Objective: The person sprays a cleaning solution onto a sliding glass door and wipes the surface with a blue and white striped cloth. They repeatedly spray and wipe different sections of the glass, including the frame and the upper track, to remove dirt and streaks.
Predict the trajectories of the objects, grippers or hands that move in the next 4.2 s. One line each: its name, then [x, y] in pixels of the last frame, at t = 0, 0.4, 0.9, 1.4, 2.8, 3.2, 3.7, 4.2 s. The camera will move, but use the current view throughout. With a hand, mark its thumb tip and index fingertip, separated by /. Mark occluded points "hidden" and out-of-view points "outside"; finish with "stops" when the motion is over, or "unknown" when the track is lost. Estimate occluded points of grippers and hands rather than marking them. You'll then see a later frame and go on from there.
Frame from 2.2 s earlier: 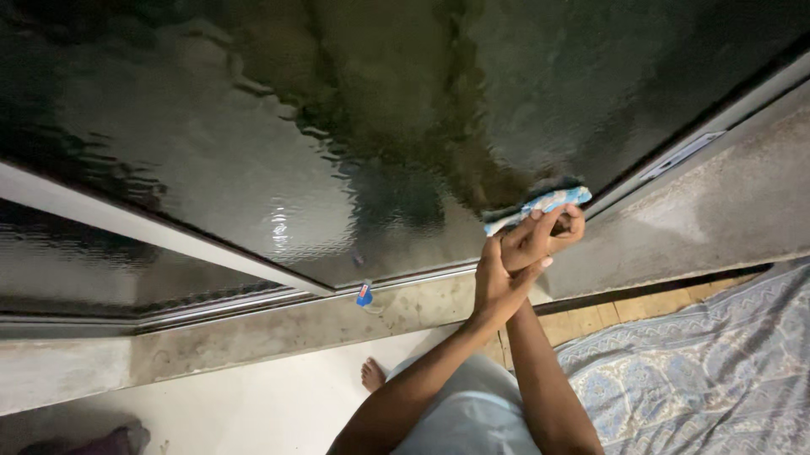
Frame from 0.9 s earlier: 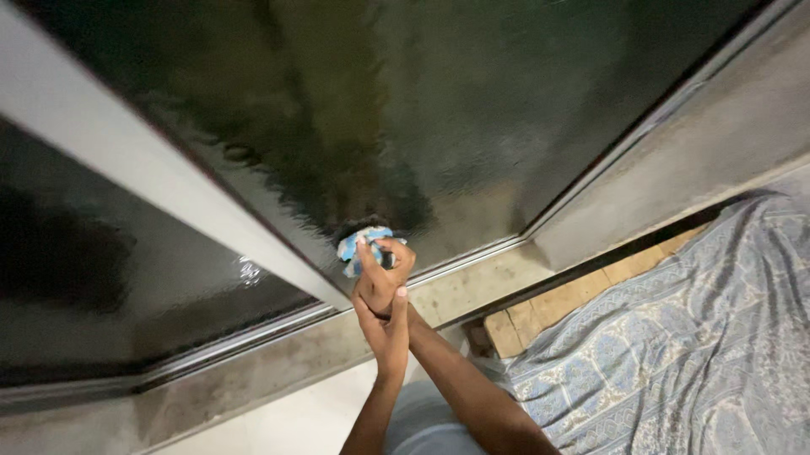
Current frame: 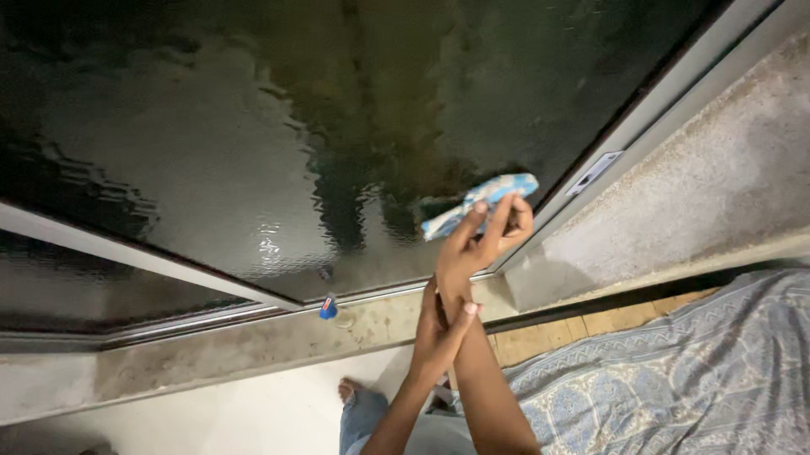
blue and white striped cloth: [482, 202] [493, 220] [517, 223] [555, 161] [364, 233] [317, 254] [261, 267] [265, 330]
left hand: [467, 307]/[448, 275] [481, 291]/[459, 276] [496, 291]/[471, 267] [526, 270]/[507, 240] [332, 297]/[312, 269] [289, 289]/[289, 276] [236, 280]/[234, 264] [232, 276]/[245, 277]
right hand: [482, 207]/[506, 192] [496, 213]/[516, 202] [491, 217]/[509, 206] [536, 175]/[558, 163] [384, 243]/[386, 231] [332, 270]/[345, 256] [297, 274]/[291, 238] [294, 288]/[281, 261]

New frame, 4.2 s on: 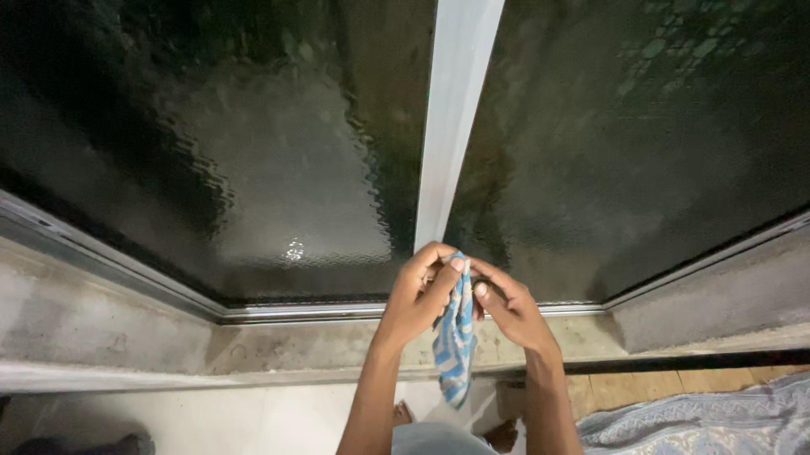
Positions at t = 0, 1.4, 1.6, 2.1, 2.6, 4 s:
blue and white striped cloth: [454, 322] [438, 221] [443, 217] [439, 251] [439, 257] [619, 57]
left hand: [460, 265]/[465, 269] [445, 248]/[419, 205] [471, 257]/[426, 204] [465, 264]/[426, 243] [463, 275]/[435, 252] [637, 144]/outside
right hand: [475, 291]/[466, 261] [436, 238]/[459, 215] [432, 223]/[454, 207] [433, 251]/[450, 246] [425, 251]/[444, 239] [557, 42]/outside

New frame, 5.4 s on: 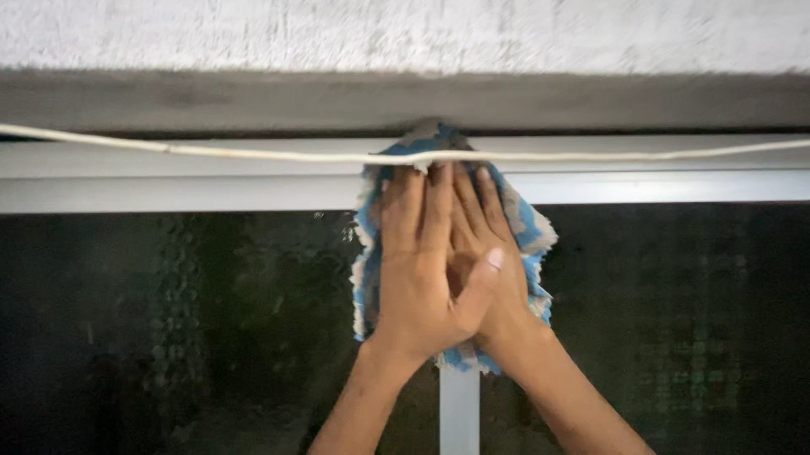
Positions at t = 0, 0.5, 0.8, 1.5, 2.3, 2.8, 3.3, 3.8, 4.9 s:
blue and white striped cloth: [449, 246] [465, 238] [459, 244] [471, 239] [642, 261] [613, 279] [529, 278] [516, 271] [622, 263]
left hand: [492, 258]/[440, 168] [497, 243]/[441, 169] [502, 248]/[446, 170] [510, 258]/[466, 165] [700, 286]/[687, 179] [656, 313]/[647, 209] [531, 308]/[501, 214] [514, 306]/[475, 217] [632, 302]/[579, 196]
right hand: [424, 246]/[426, 179] [439, 234]/[430, 170] [443, 235]/[433, 170] [452, 241]/[448, 174] [603, 265]/[633, 177] [570, 268]/[633, 191] [501, 255]/[525, 198] [484, 259]/[494, 198] [585, 254]/[603, 182]

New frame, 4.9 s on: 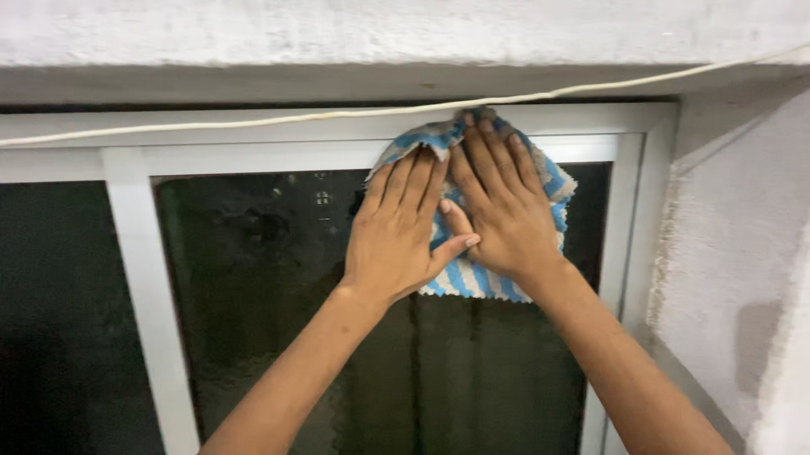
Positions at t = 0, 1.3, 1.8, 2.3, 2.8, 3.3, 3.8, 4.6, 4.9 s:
blue and white striped cloth: [471, 209] [647, 190] [658, 226] [659, 305] [589, 334] [454, 278] [298, 267] [330, 260] [362, 284]
left hand: [478, 241]/[437, 151] [716, 220]/[668, 120] [734, 260]/[682, 154] [715, 358]/[670, 246] [606, 374]/[598, 274] [442, 323]/[423, 227] [271, 272]/[236, 231] [304, 232]/[279, 197] [350, 274]/[332, 232]
right hand: [444, 202]/[456, 141] [616, 190]/[688, 129] [633, 222]/[697, 167] [631, 303]/[685, 256] [564, 329]/[611, 284] [411, 273]/[455, 216] [253, 283]/[260, 224] [319, 246]/[344, 202] [361, 280]/[371, 239]

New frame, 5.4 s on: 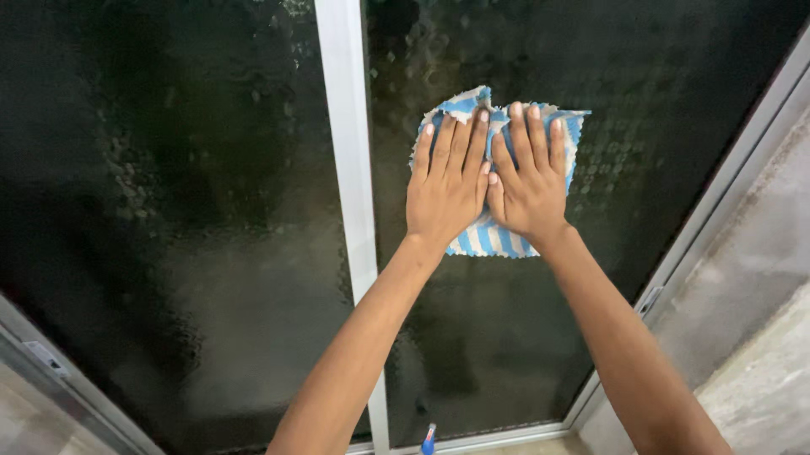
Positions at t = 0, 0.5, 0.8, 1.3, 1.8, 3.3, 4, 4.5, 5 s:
blue and white striped cloth: [497, 173] [537, 110] [570, 73] [658, 70] [655, 83] [504, 88] [512, 84] [540, 88] [552, 110]
left hand: [488, 162]/[480, 115] [531, 99]/[518, 38] [563, 61]/outside [651, 50]/outside [644, 70]/[657, 4] [485, 78]/[468, 28] [492, 81]/[467, 34] [519, 87]/[500, 42] [529, 113]/[517, 71]
right hand: [494, 169]/[498, 130] [544, 110]/[540, 58] [580, 68]/[577, 13] [661, 60]/outside [651, 77]/[694, 18] [496, 78]/[514, 23] [508, 82]/[513, 29] [534, 84]/[548, 33] [543, 106]/[564, 58]

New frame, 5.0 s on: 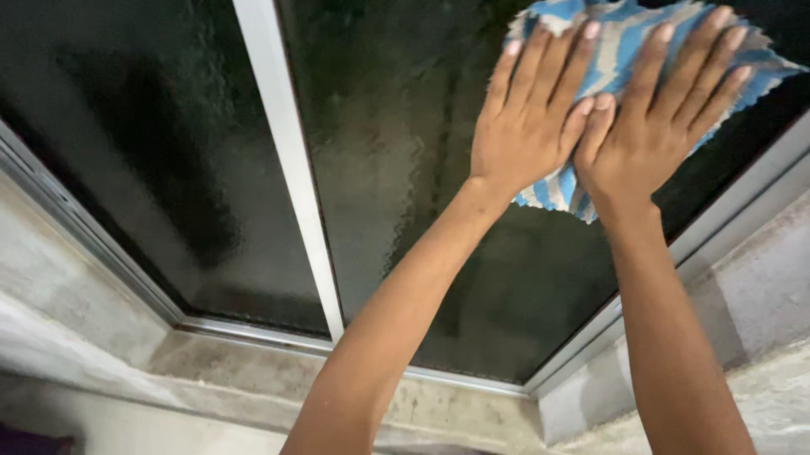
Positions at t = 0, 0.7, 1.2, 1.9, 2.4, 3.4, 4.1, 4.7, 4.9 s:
blue and white striped cloth: [623, 95] [572, 177] [503, 245] [400, 276] [404, 312] [374, 371] [345, 350] [350, 374] [352, 373]
left hand: [590, 93]/[588, 28] [529, 243]/[530, 199] [496, 311]/[466, 270] [396, 323]/[349, 278] [402, 353]/[363, 314] [371, 394]/[348, 379] [315, 368]/[300, 337] [345, 390]/[313, 360] [348, 393]/[321, 366]
right hand: [613, 86]/[665, 18] [539, 188]/[583, 156] [465, 255]/[503, 230] [364, 288]/[393, 261] [365, 326]/[389, 304] [330, 377]/[343, 368] [324, 368]/[332, 356] [331, 374]/[339, 367] [324, 377]/[333, 366]

